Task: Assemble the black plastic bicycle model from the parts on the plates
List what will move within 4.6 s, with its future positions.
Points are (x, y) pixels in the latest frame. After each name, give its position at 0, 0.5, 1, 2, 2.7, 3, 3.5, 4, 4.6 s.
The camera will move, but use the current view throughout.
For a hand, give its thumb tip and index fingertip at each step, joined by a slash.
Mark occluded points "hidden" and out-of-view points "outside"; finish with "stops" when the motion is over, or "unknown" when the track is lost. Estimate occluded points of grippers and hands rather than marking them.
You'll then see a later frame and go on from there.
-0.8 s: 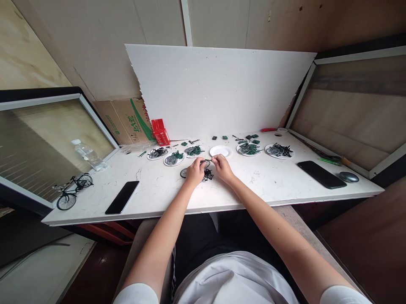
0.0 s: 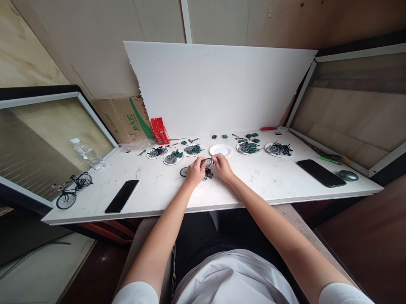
right hand: (213, 157)/(213, 162) (212, 158)/(211, 162) (211, 159)/(210, 162) (209, 160)/(209, 163) (209, 162)/(209, 165) (208, 162)/(209, 166) (208, 161)/(208, 165) (208, 162)/(208, 166) (205, 164)/(208, 168)

